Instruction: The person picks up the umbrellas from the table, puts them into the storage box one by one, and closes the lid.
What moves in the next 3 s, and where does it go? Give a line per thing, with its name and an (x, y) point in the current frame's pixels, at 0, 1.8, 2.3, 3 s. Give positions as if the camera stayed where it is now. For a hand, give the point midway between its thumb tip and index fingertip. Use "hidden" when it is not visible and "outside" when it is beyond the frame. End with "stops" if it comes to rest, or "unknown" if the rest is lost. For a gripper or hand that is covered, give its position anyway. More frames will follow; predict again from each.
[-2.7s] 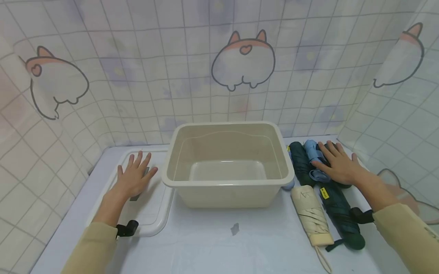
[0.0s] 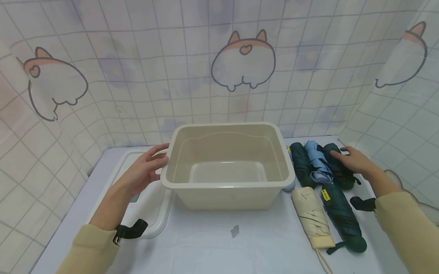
dark green folded umbrella: (339, 166) hidden (335, 149) (323, 141)

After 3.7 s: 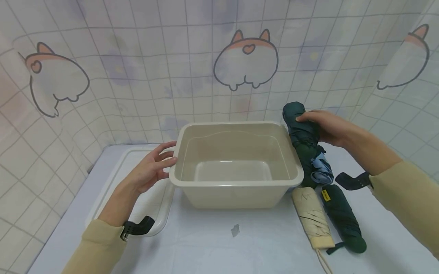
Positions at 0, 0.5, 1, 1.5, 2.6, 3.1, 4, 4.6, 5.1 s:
dark green folded umbrella: hidden (277, 128) (249, 140) (228, 146) (206, 162) (201, 172) (211, 172) stops

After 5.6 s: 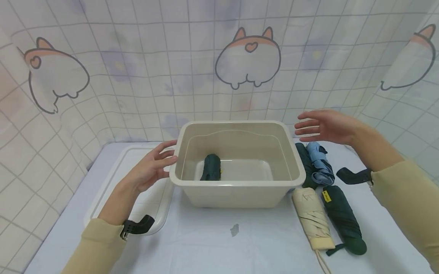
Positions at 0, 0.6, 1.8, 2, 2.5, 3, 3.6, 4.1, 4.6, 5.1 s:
light blue folded umbrella: (320, 164) (320, 164) (320, 164) (320, 164) (319, 163) (322, 162) (328, 157) (329, 145) (323, 136) (313, 126)
right hand: (295, 118) (312, 132) (318, 150) (318, 152) (316, 155) (317, 154) (325, 146) (324, 133) (318, 122) (306, 111)

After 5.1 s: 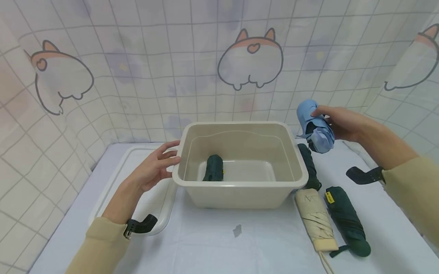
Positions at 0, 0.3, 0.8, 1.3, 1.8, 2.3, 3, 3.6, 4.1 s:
light blue folded umbrella: (316, 126) (301, 125) (276, 127) (253, 135) (239, 146) (233, 156) (244, 170) stops
right hand: (309, 112) (295, 112) (268, 115) (246, 125) (234, 137) (228, 147) (230, 145) (237, 128) (253, 122)

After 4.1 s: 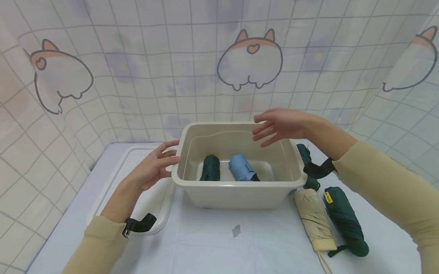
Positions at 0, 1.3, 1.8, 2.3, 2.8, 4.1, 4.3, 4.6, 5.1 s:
dark green folded umbrella: (307, 167) (307, 167) (307, 167) (307, 167) (307, 167) (308, 162) (309, 159) (311, 154) (316, 144)
right hand: (252, 122) (305, 125) (308, 137) (306, 147) (300, 154) (303, 156) (305, 154) (307, 150) (313, 138)

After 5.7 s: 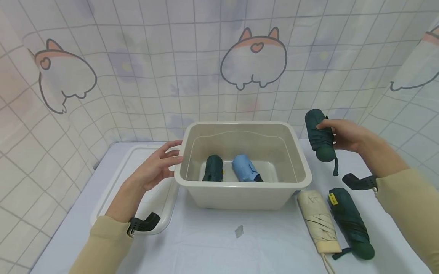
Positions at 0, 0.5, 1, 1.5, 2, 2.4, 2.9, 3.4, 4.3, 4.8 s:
dark green folded umbrella: (320, 135) (311, 128) (289, 126) (265, 132) (247, 142) (238, 149) (233, 156) (228, 171) stops
right hand: (313, 126) (301, 118) (280, 117) (258, 123) (242, 134) (233, 139) (229, 147) (229, 147) (244, 128) (266, 121)

